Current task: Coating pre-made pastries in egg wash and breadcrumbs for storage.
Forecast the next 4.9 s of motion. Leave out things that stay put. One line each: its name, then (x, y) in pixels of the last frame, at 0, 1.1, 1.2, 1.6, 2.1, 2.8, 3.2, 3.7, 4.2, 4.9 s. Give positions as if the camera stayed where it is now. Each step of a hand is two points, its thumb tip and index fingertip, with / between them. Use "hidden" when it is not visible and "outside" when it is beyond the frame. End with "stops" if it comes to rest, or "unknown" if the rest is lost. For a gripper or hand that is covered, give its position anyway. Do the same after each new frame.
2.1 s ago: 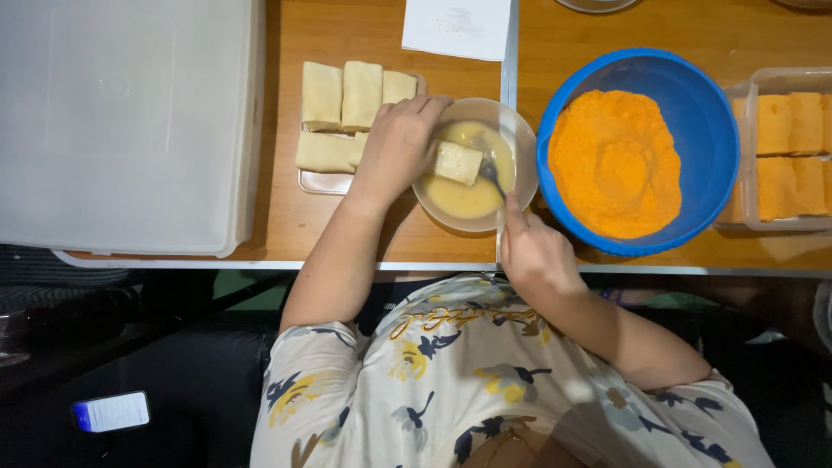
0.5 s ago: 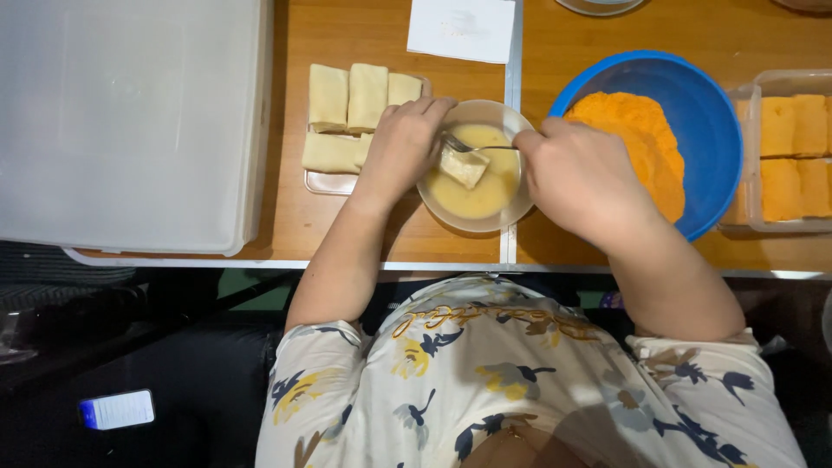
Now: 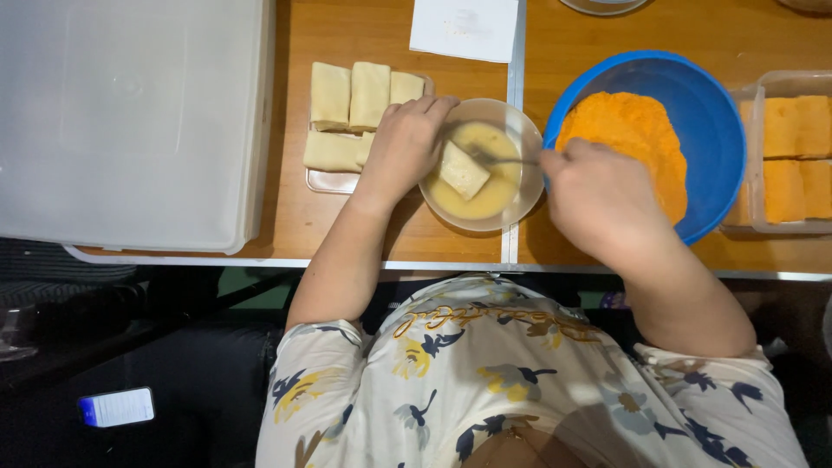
metal fork: (499, 160) (476, 171) (483, 163) (487, 162) (516, 157) (498, 165) (495, 167) (499, 176) (500, 183) (509, 188)
left hand: (436, 129)/(453, 101) (435, 128)/(452, 98) (439, 129)/(453, 99) (436, 130)/(452, 97) (432, 128)/(452, 98) (435, 130)/(452, 100) (436, 132)/(453, 103) (442, 126)/(460, 99) (449, 126)/(460, 102) (433, 132)/(440, 117)
right hand: (562, 184)/(552, 170) (513, 221)/(499, 179) (517, 221)/(503, 177) (521, 219)/(510, 178) (526, 220)/(528, 180) (522, 222)/(518, 183) (518, 224)/(513, 187) (520, 228)/(516, 192) (522, 233)/(519, 200) (531, 227)/(531, 218)

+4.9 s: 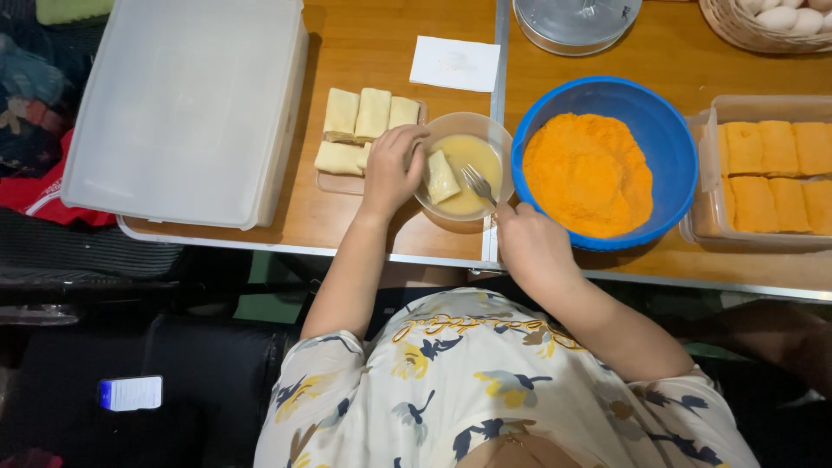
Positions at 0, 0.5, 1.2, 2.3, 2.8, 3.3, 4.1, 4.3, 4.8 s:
metal fork: (485, 192) (483, 188) (478, 200) (472, 193) (455, 186) (458, 178) stops
folded pastry roll: (441, 177) (441, 177) (441, 177) (431, 176) (426, 160) stops
left hand: (419, 147)/(424, 134) (414, 148)/(419, 134) (411, 148)/(418, 136) (410, 148)/(417, 136) (406, 151)/(416, 131) (402, 157)/(417, 124) stops
right hand: (506, 227)/(506, 219) (512, 221)/(508, 211) (518, 221)/(509, 206) (512, 220)/(497, 201) (485, 218)/(476, 192) (485, 206)/(477, 185) (480, 206)/(473, 185) stops

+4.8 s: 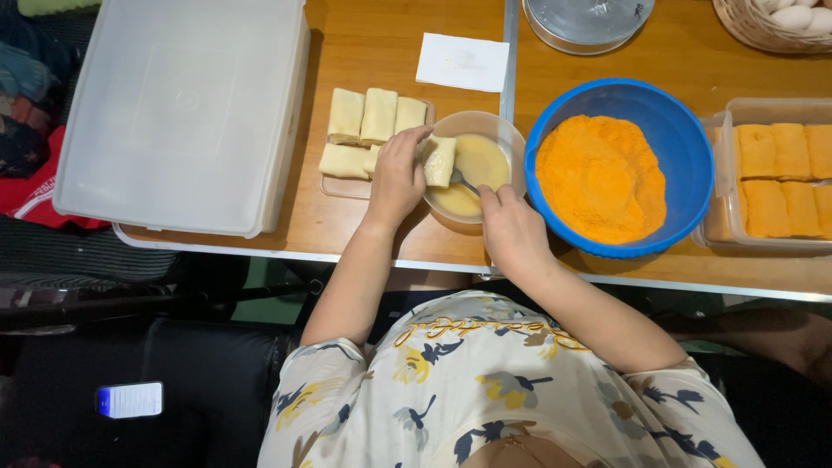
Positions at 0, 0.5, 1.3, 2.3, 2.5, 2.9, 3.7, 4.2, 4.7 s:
metal fork: (465, 183) (467, 184) (483, 179) (634, 194) (653, 195) (687, 182) (463, 186) (462, 192) (460, 154)
folded pastry roll: (438, 161) (440, 161) (450, 151) (588, 169) (598, 174) (606, 164) stops
left hand: (411, 161)/(427, 128) (413, 157)/(427, 126) (426, 152)/(424, 122) (564, 186)/(576, 172) (563, 185)/(575, 172) (555, 183)/(568, 168) (428, 138)/(440, 117) (438, 141)/(454, 120) (457, 146)/(471, 128)
right hand: (489, 214)/(483, 189) (487, 211)/(484, 192) (503, 209)/(499, 188) (651, 219)/(649, 206) (672, 224)/(665, 208) (718, 233)/(710, 204) (500, 227)/(487, 193) (496, 239)/(481, 205) (566, 225)/(561, 209)

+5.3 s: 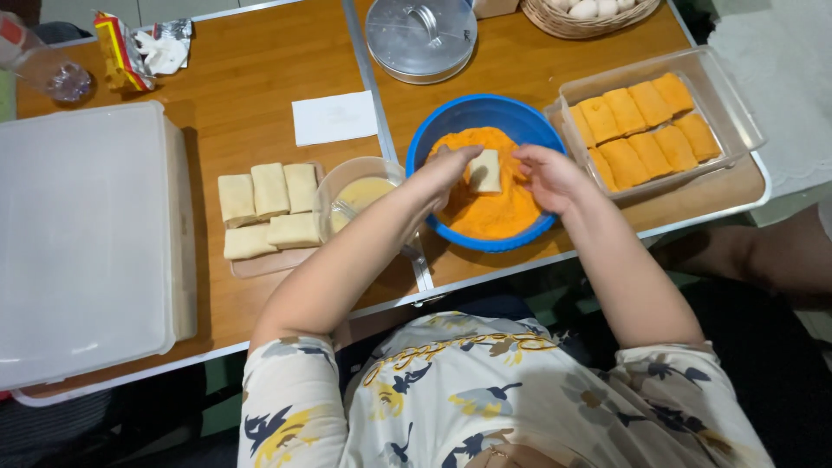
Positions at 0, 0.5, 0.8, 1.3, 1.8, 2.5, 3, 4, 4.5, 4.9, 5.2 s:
left hand: (478, 144)/(463, 151) (465, 128)/(470, 141) (460, 127)/(461, 135) (468, 126)/(474, 131) (462, 114)/(460, 126) (498, 134)/(509, 134) (465, 153)/(470, 137) (452, 170)/(455, 166) (469, 156)/(474, 124) (488, 150)/(482, 144) (494, 149)/(491, 139)
right hand: (520, 152)/(519, 145) (509, 127)/(493, 139) (518, 124)/(496, 121) (514, 131)/(505, 121) (490, 113)/(482, 134) (498, 152)/(486, 147) (513, 144)/(496, 135) (505, 153)/(507, 150) (501, 151)/(498, 143) (502, 161)/(490, 145) (501, 160)/(497, 141)

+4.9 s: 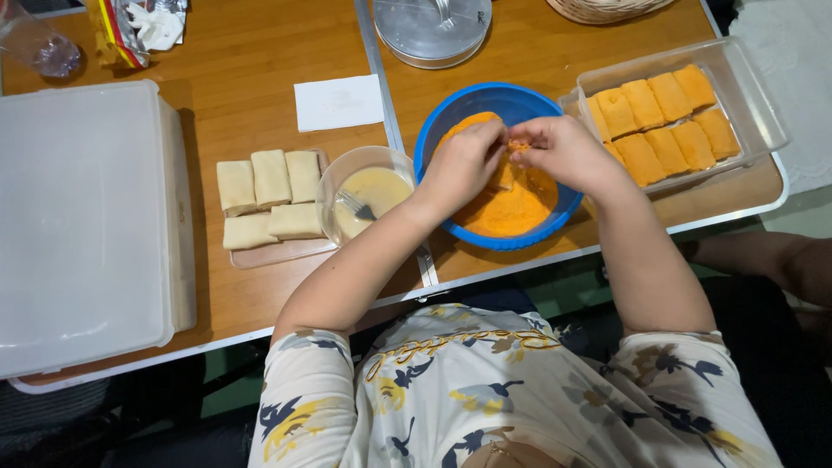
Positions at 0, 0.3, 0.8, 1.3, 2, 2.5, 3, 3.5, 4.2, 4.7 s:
left hand: (504, 147)/(498, 140) (512, 146)/(508, 135) (512, 150)/(507, 136) (503, 140)/(505, 136) (503, 140)/(508, 133) (502, 143)/(498, 129) (503, 156)/(505, 148) (505, 170)/(509, 162) (487, 134)/(485, 122) (468, 185)/(462, 177)
right hand: (517, 157)/(505, 140) (516, 156)/(513, 136) (517, 150)/(514, 147) (519, 138)/(513, 128) (521, 142)/(516, 123) (513, 146)/(507, 136) (687, 102)/(685, 96) (746, 95)/(743, 91) (520, 140)/(512, 122) (541, 163)/(546, 169)

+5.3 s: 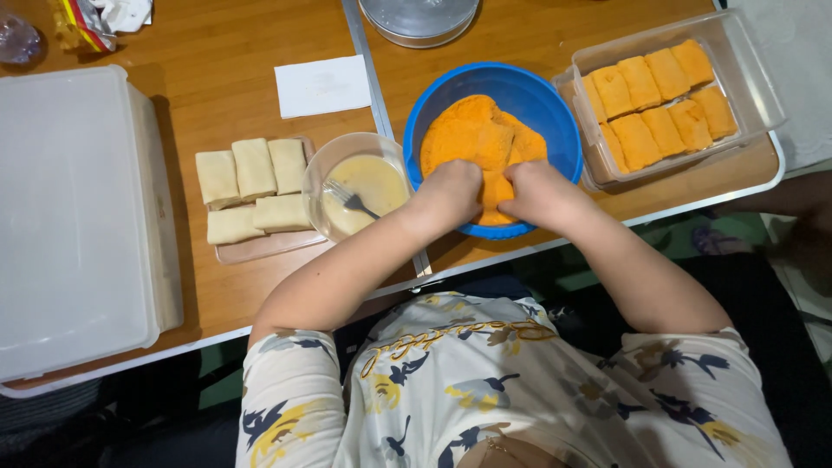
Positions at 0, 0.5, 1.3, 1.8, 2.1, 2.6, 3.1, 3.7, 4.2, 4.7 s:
left hand: (476, 203)/(470, 190) (489, 150)/(496, 131) (472, 154)/(467, 113) (469, 155)/(463, 115) (463, 115)/(454, 95) (479, 88)/(482, 103) (491, 135)/(492, 122) (477, 163)/(488, 163) (472, 193)/(477, 193) (473, 190)/(482, 182)
right hand: (502, 207)/(511, 190) (510, 153)/(511, 121) (484, 169)/(488, 119) (480, 163)/(483, 116) (504, 97)/(504, 83) (496, 83)/(484, 105) (510, 127)/(498, 116) (523, 158)/(506, 160) (519, 183)/(509, 187) (510, 178)/(499, 178)

